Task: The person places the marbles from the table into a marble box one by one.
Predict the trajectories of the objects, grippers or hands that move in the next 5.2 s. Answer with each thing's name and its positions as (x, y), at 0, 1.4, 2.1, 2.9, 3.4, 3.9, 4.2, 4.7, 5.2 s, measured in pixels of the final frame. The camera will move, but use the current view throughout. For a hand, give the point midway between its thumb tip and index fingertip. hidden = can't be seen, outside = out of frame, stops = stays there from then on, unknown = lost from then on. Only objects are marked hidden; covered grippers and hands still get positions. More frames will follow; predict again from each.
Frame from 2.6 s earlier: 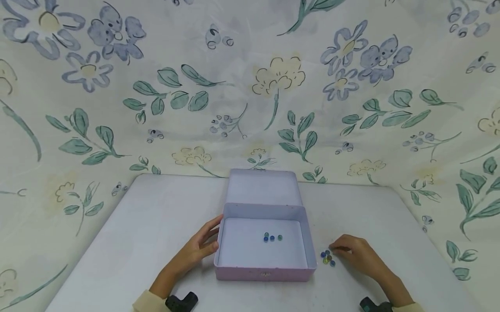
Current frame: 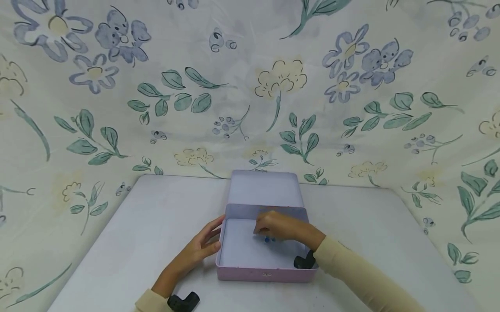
blue-green glass marble: (328, 254) (328, 254) (328, 254) (328, 254) (327, 254) (326, 253) (326, 251) (328, 245) (318, 228)
right hand: (244, 233) (244, 229) (278, 221) (315, 246) (312, 252) (310, 251) (311, 249) (315, 245) (304, 230)

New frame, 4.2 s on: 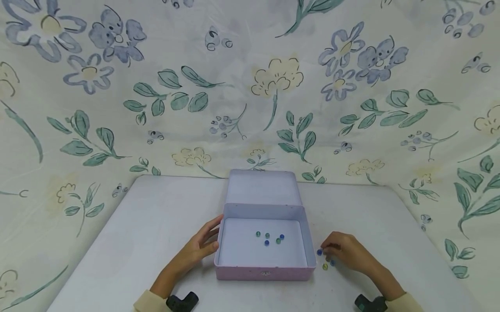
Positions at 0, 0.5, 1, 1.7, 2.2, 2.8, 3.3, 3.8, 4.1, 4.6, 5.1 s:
blue-green glass marble: (324, 250) (326, 243) (316, 227) (275, 217) (256, 223) (251, 231) (253, 235) stops
right hand: (310, 248) (313, 243) (302, 228) (263, 219) (243, 223) (237, 231) (238, 235) (240, 238) (237, 229) (248, 216) (281, 213)

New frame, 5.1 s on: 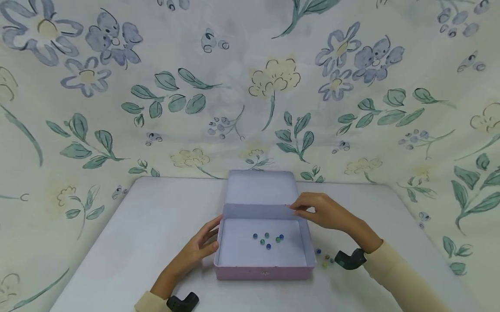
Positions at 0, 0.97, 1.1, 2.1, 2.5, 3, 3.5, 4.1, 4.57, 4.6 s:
dark blue glass marble: (318, 251) (318, 251) (318, 251) (317, 251) (318, 249) (322, 242) (317, 229) (292, 219) (273, 217) (271, 217)
right hand: (280, 213) (308, 237) (307, 241) (302, 251) (305, 248) (307, 241) (303, 229) (278, 219) (259, 218) (258, 218)

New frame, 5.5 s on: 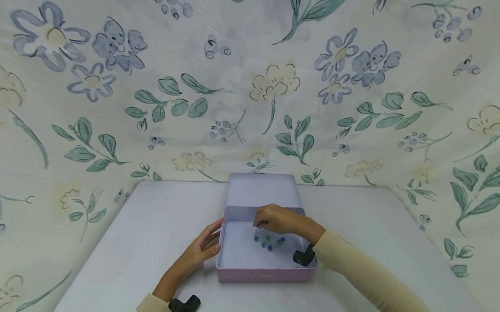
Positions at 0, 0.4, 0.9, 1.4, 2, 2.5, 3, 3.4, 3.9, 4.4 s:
right hand: (244, 226) (247, 229) (247, 234) (245, 231) (255, 221) (282, 222) (309, 229) (316, 246) (314, 258) (313, 259)

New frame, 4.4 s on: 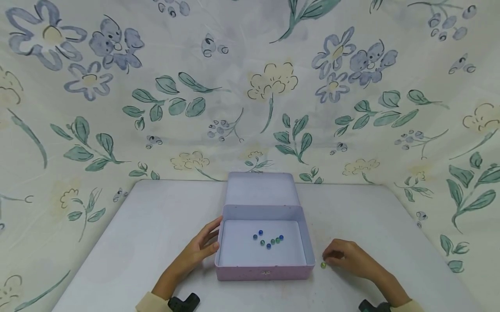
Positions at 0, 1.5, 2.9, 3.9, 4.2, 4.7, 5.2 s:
orange swirl glass marble: (325, 258) (324, 238) (268, 223) (253, 229) (253, 231) (256, 236) (259, 236)
right hand: (311, 257) (309, 236) (255, 225) (240, 232) (240, 234) (242, 237) (240, 231)

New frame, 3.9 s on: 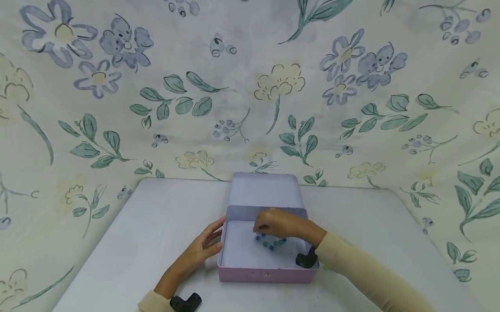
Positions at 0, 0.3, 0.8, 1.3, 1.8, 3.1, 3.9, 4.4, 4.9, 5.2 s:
blue glass marble: (332, 267) (332, 267) (332, 267) (332, 267) (332, 267) (332, 267) (331, 266) (332, 262) (325, 245) (315, 236)
right hand: (244, 232) (243, 234) (245, 238) (243, 231) (261, 226) (316, 256) (316, 266) (318, 260) (311, 245) (301, 236)

